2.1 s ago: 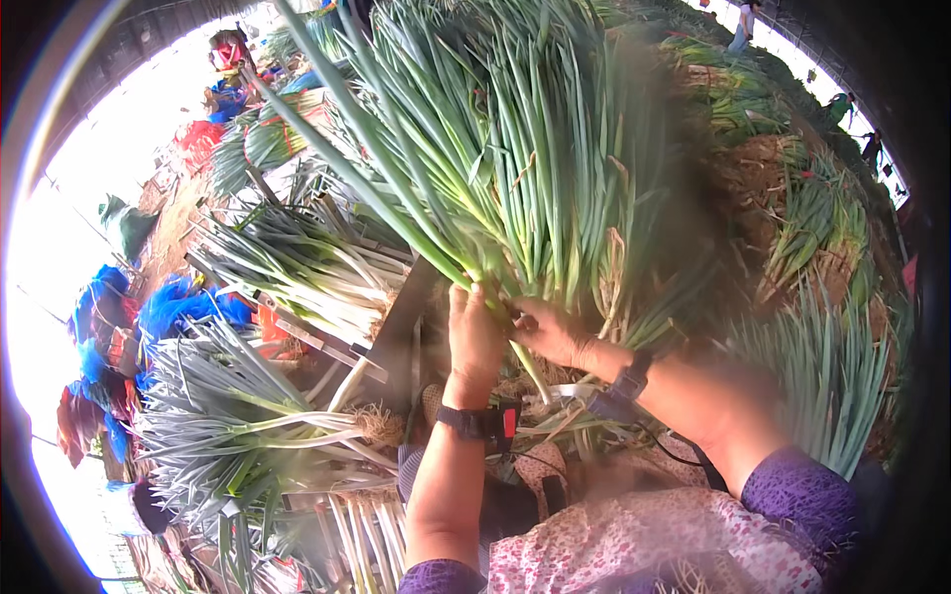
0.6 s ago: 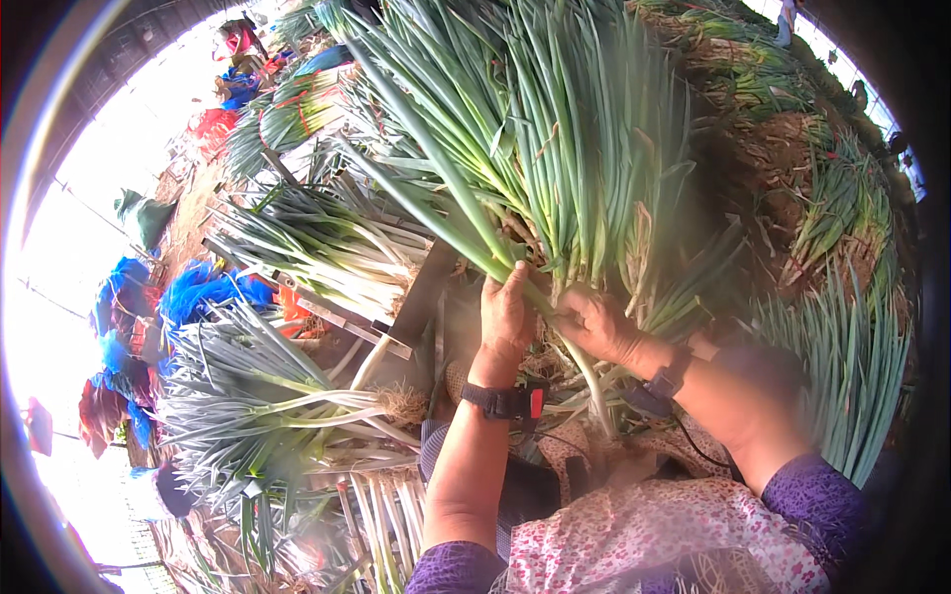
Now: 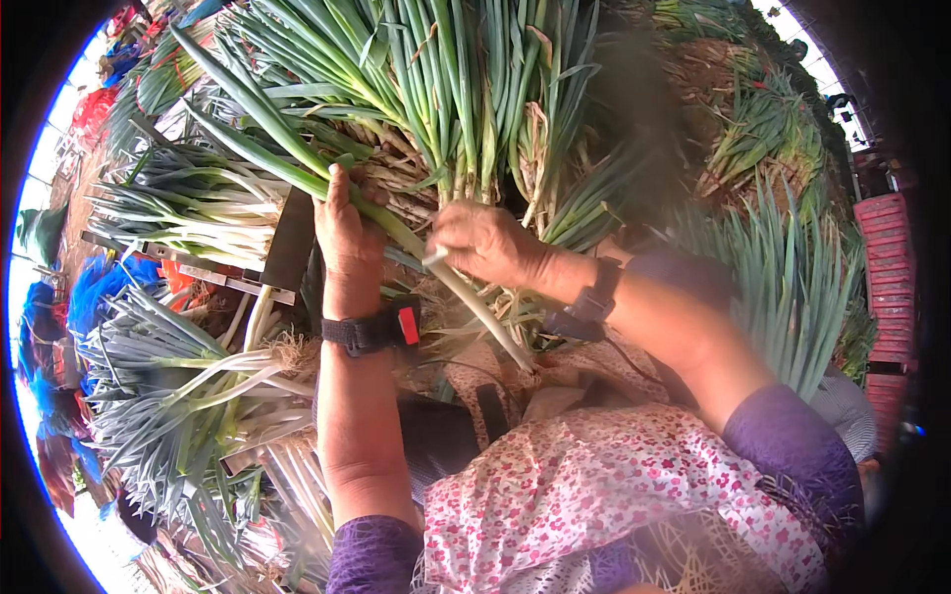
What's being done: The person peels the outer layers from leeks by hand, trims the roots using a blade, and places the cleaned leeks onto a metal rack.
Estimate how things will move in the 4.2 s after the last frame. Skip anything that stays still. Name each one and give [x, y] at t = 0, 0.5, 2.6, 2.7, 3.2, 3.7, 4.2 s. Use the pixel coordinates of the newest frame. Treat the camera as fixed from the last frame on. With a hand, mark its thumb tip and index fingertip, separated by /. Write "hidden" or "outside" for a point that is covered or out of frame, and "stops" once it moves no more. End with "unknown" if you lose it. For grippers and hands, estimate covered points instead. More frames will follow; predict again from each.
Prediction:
leek with green leaves and white stem: [334, 190] [247, 229] [313, 221] [307, 214] [144, 170] hidden hidden
left hand: [334, 166]/[343, 163] [194, 209]/[216, 198] [447, 267]/[414, 238] [439, 261]/[404, 232] [150, 165]/[145, 152] [388, 190]/[406, 181] [423, 186]/[436, 182]
right hand: [439, 259]/[434, 253] [651, 322]/[651, 316] [539, 351]/[520, 331] [540, 356]/[522, 338] [554, 344]/[548, 339] [553, 267]/[554, 271] [525, 246]/[523, 254]

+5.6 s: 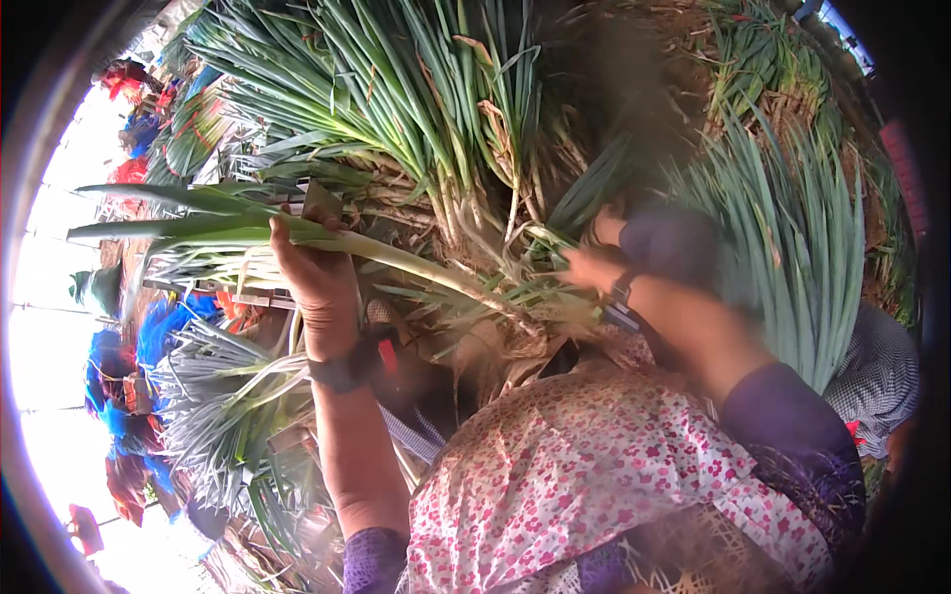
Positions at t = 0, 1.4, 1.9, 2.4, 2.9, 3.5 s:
leek with green leaves and white stem: [305, 233] [394, 208] [374, 217] [259, 246] [327, 203] [291, 252]
left hand: [284, 221]/[299, 208] [371, 198]/[398, 178] [365, 191]/[370, 183] [235, 223]/[243, 211] [310, 198]/[334, 193] [281, 231]/[301, 234]
right hand: [560, 278]/[568, 260] [405, 239]/[402, 206] [429, 244]/[431, 230] [586, 300]/[581, 280] [412, 260]/[410, 258] [469, 275]/[475, 292]

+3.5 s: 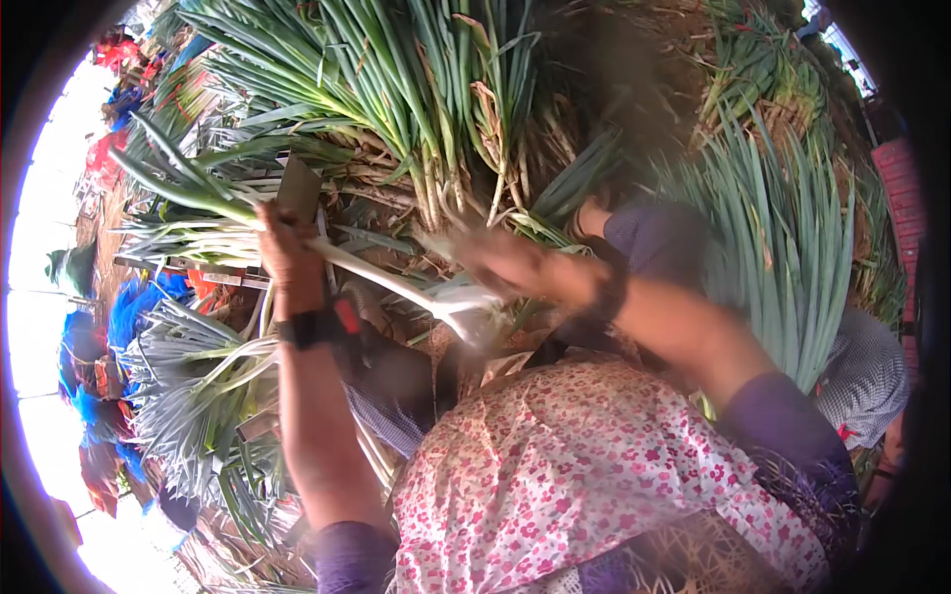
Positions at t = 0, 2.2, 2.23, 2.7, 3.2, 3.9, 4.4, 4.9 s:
leek with green leaves and white stem: [562, 196] [562, 196] [562, 196] [562, 196] [562, 196] [562, 196] [537, 201] [479, 184]
left hand: [261, 201]/[282, 206] [333, 192]/[309, 173] [334, 193]/[313, 173] [369, 176]/[373, 172] [407, 168]/[411, 169] [396, 178]/[400, 174] [401, 175]/[406, 173] [455, 177]/[453, 164]
right hand: [458, 256]/[462, 275] [397, 239]/[399, 234] [422, 247]/[424, 243] [559, 222]/[558, 227] [510, 325]/[501, 314] [519, 247]/[522, 251] [532, 199]/[529, 202] [487, 203]/[479, 206]

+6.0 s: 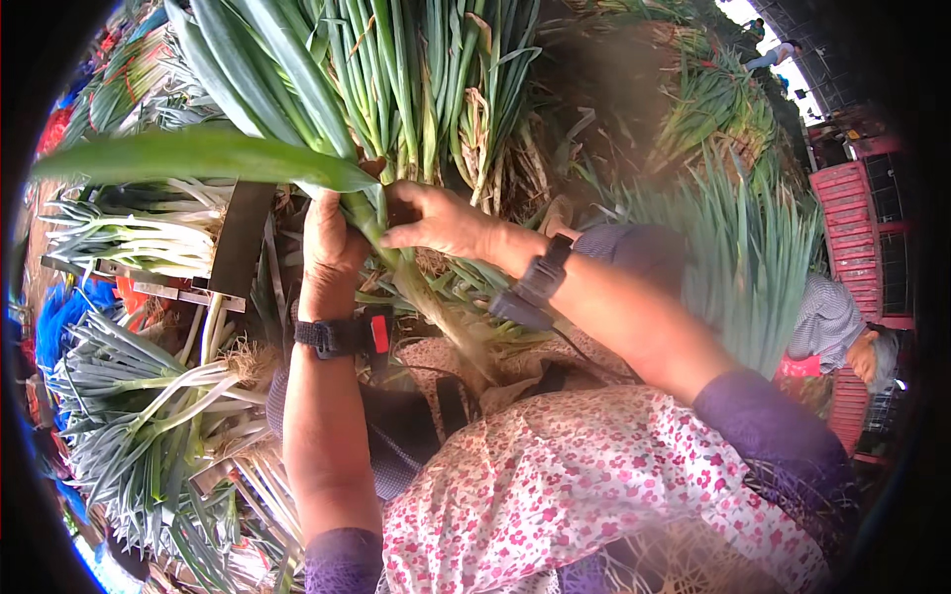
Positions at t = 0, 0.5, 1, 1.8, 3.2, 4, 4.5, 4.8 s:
leek with green leaves and white stem: [357, 200] [308, 199] [363, 190] [359, 198] [245, 225] [243, 362] outside [322, 586]
left hand: [330, 173]/[356, 157] [301, 169]/[313, 174] [278, 165]/[351, 130] [337, 155]/[328, 136] [228, 199]/[242, 209] [236, 388]/[229, 360] outside outside
right hand: [386, 239]/[376, 200] [477, 238]/[475, 231] [392, 204]/[394, 214] [403, 235]/[406, 224] [614, 311]/[610, 263] [509, 301]/[495, 290] [386, 264]/[370, 254] [439, 270]/[432, 262]

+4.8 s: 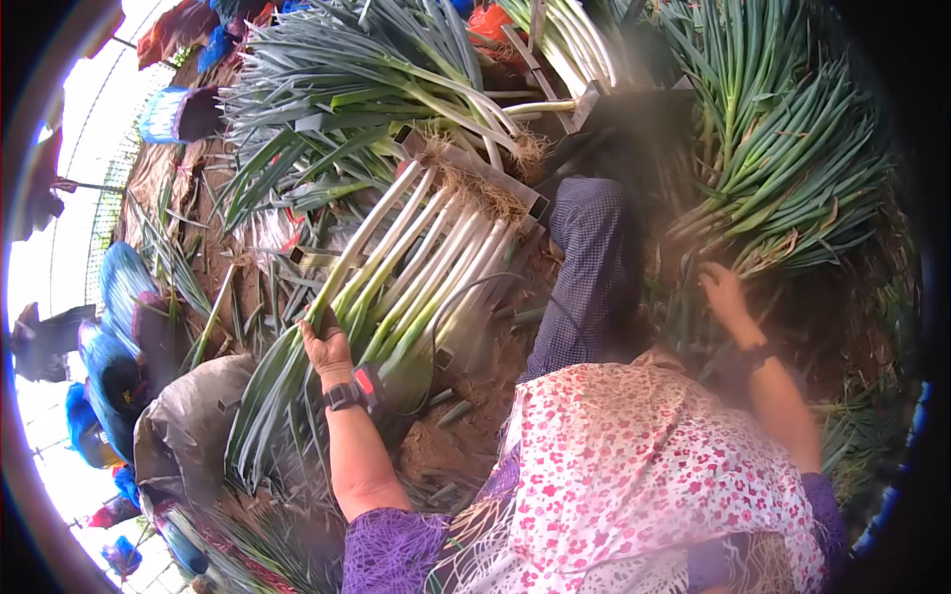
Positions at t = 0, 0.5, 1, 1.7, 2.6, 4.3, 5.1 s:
leek with green leaves and white stem: [318, 309] [334, 316] [378, 357] [410, 365] hidden hidden hidden
left hand: [299, 319]/[304, 308] [314, 321]/[322, 315] [355, 365]/[364, 354] [339, 299]/[323, 294] [360, 305]/[360, 295] [710, 113]/[721, 120] [743, 182]/[746, 193]
right hand: [703, 275]/[701, 268] [698, 306]/[698, 296] [682, 308]/[681, 299] [682, 325]/[681, 318] [671, 329]/[671, 321] [727, 242]/[722, 243] [697, 169]/[701, 170]

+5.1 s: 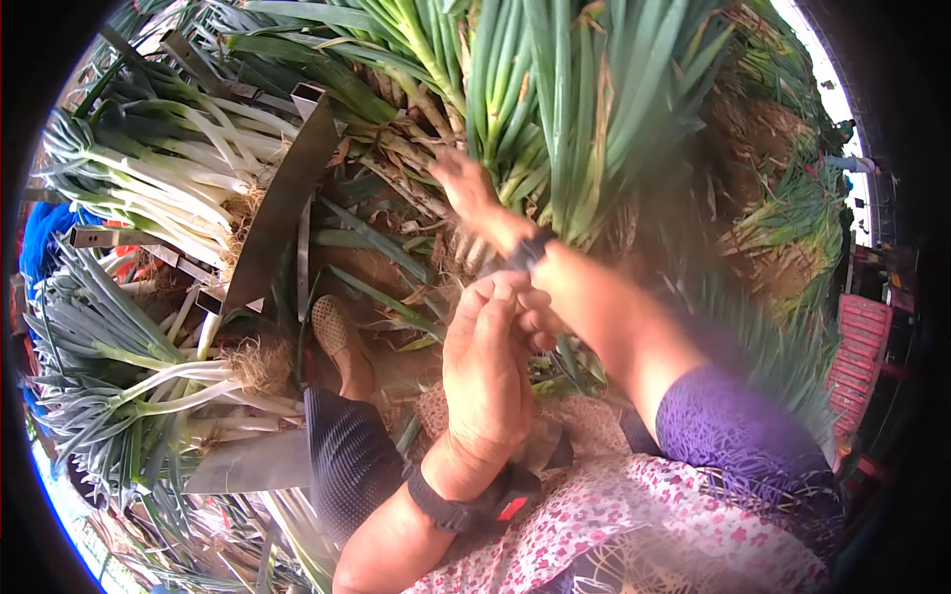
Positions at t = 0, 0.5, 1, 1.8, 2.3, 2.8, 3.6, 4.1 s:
leek with green leaves and white stem: [449, 92] [452, 82] outside [675, 426] [622, 365] [708, 397] [443, 339] [154, 345]
left hand: [494, 287]/[514, 281] [450, 279]/[471, 267] [435, 230]/[454, 224] [660, 361]/[640, 290] [570, 276]/[545, 140] [629, 346]/[622, 300] [419, 266]/[438, 250] [142, 290]/[154, 275]
right hand: [432, 168]/[441, 150] [409, 108]/[426, 104] [417, 10]/[413, 53] [668, 364]/[632, 348] [631, 384]/[646, 354] [679, 395]/[673, 334] [704, 377]/[682, 367] [716, 434]/[704, 420]

